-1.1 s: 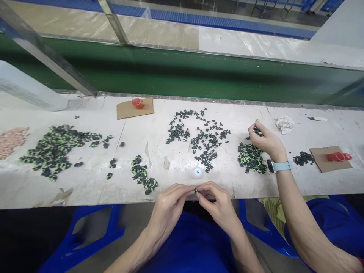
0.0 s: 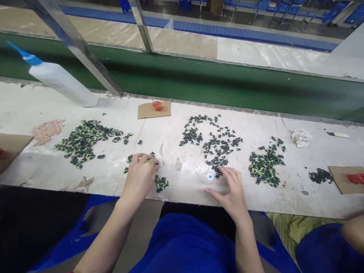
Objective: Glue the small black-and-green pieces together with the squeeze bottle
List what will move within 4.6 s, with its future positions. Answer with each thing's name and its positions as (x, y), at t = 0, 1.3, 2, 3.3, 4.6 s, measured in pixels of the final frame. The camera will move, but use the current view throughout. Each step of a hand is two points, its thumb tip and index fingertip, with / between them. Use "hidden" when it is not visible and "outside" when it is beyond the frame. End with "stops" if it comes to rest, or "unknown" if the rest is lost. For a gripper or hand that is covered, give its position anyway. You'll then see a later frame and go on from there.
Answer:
small squeeze glue bottle with blue tip: (210, 177) (220, 179) (220, 179) (221, 179) (211, 176)
small black-and-green piece: hidden (199, 180) (199, 179) (199, 179) (180, 172)
left hand: (158, 161)/(159, 165) (195, 179)/(199, 170) (196, 180)/(199, 171) (197, 180)/(200, 171) (181, 173)/(179, 171)
right hand: (210, 184)/(218, 167) (219, 178)/(217, 182) (217, 178)/(216, 182) (220, 177)/(218, 184) (225, 172)/(224, 161)

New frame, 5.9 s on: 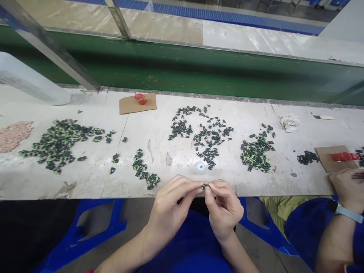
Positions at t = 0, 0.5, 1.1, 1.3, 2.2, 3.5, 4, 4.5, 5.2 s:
small squeeze glue bottle with blue tip: (201, 167) (201, 167) (201, 167) (201, 167) (213, 171) (212, 168) (211, 169) (212, 169) (190, 172)
small black-and-green piece: (203, 187) (207, 186) (218, 187) (244, 161) hidden hidden hidden hidden hidden
small black-and-green piece: hidden hidden hidden hidden (188, 169) (191, 169) (191, 169) (191, 169) (165, 161)
left hand: (199, 187)/(207, 187) (205, 190)/(210, 187) (211, 193)/(216, 180) (167, 166)/(168, 153) (186, 167)/(188, 169) (188, 170)/(190, 166) (188, 170)/(190, 166) (187, 170)/(190, 166) (164, 164)/(161, 159)
right hand: (207, 189)/(205, 190) (211, 190)/(215, 180) (225, 187)/(225, 181) (245, 166)/(243, 161) (212, 178)/(214, 170) (213, 166)/(213, 174) (212, 167)/(212, 175) (212, 167)/(213, 175) (182, 178)/(188, 165)

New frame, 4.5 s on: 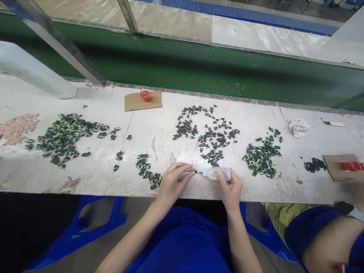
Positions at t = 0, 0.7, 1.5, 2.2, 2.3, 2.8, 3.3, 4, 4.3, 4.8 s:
small squeeze glue bottle with blue tip: (217, 174) (194, 175) (178, 155) stops
small black-and-green piece: (195, 171) (169, 163) (176, 164) (188, 170) (191, 172) (200, 175) (201, 178) (206, 180) (206, 181) (213, 184)
tiny black piece: hidden hidden hidden (216, 166) (218, 166) (202, 175) (203, 177) (207, 178) (207, 180) (214, 183)
left hand: (191, 172)/(194, 168) (168, 165)/(165, 159) (176, 165)/(174, 160) (187, 172)/(186, 168) (190, 173)/(190, 170) (198, 177)/(197, 169) (199, 181)/(200, 168) (200, 180)/(204, 167) (202, 180)/(205, 168) (210, 186)/(208, 165)
right hand: (217, 171)/(217, 179) (186, 180)/(192, 167) (179, 163)/(180, 152) (218, 165)/(216, 166) (219, 165)/(216, 168) (207, 178)/(200, 168) (206, 180)/(198, 173) (209, 183)/(203, 178) (211, 185)/(206, 179) (214, 186)/(217, 183)

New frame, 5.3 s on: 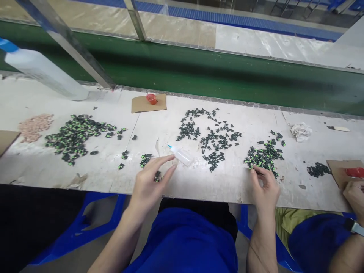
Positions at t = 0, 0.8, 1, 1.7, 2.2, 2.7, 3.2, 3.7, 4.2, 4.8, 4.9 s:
small squeeze glue bottle with blue tip: (182, 155) (201, 166) (221, 176) (208, 175) (207, 175) (209, 175) (207, 175) (218, 178) (191, 161) (186, 160) (186, 160)
small black-and-green piece: hidden (178, 174) (185, 174) (186, 173) (186, 173) (186, 173) (186, 173) (186, 173) (181, 175) (188, 184) (190, 187)
left hand: (175, 169)/(176, 160) (179, 174)/(180, 174) (187, 174)/(190, 171) (183, 171)/(187, 161) (184, 171)/(187, 160) (184, 172)/(187, 160) (183, 171)/(186, 160) (184, 173)/(187, 164) (179, 175)/(182, 175) (186, 186)/(189, 185) (188, 188)/(191, 187)
right hand: (253, 170)/(252, 167) (195, 170)/(200, 161) (214, 176)/(216, 170) (207, 171)/(206, 180) (206, 171)/(205, 180) (208, 171)/(207, 181) (206, 172)/(206, 181) (218, 173)/(216, 177) (184, 166)/(193, 156) (224, 161)/(219, 161) (223, 160)/(219, 161)

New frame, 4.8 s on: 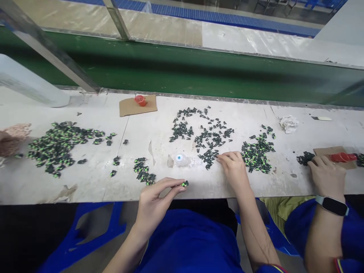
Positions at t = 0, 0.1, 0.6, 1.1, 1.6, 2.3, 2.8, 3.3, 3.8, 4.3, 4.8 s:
small squeeze glue bottle with blue tip: (181, 160) (181, 160) (181, 160) (181, 160) (181, 160) (181, 160) (181, 160) (181, 160) (213, 164) (214, 170) (209, 171)
small black-and-green piece: (185, 184) (187, 186) (192, 190) (197, 186) (200, 188) (203, 186) (235, 169) hidden hidden hidden hidden
tiny black piece: (217, 158) (217, 158) (221, 167) (199, 184) (201, 186) (204, 186) (233, 169) hidden hidden hidden hidden
left hand: (183, 186)/(186, 185) (185, 187)/(188, 186) (191, 190)/(193, 188) (193, 188)/(200, 184) (195, 189)/(202, 188) (202, 189)/(205, 186) (209, 191)/(211, 170) (141, 158)/(147, 157) (186, 172)/(189, 172) (186, 173)/(187, 169) (186, 173)/(186, 168)
right hand: (220, 158)/(214, 158) (219, 156)/(214, 158) (221, 166)/(216, 165) (202, 188)/(199, 186) (203, 190)/(201, 188) (206, 190)/(209, 176) (235, 174)/(232, 168) (184, 170)/(190, 152) (205, 172)/(210, 166) (213, 169)/(212, 168) (207, 170)/(207, 175)

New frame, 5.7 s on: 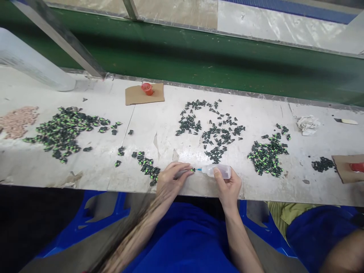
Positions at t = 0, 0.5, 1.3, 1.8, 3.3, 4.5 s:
small squeeze glue bottle with blue tip: (217, 171) (216, 171) (223, 170) (189, 163) stops
small black-and-green piece: (193, 169) (193, 169) (192, 169) (165, 169) (197, 185) (199, 185)
tiny black piece: hidden hidden hidden hidden (217, 169) (201, 184)
left hand: (192, 170)/(192, 167) (191, 170)/(191, 167) (192, 170)/(193, 167) (161, 173)/(163, 170) (193, 185)/(197, 183) (193, 184)/(198, 185)
right hand: (214, 169)/(215, 175) (213, 169)/(214, 175) (219, 172)/(224, 168) (193, 173)/(201, 156) (219, 171)/(214, 170) (202, 188)/(201, 187)

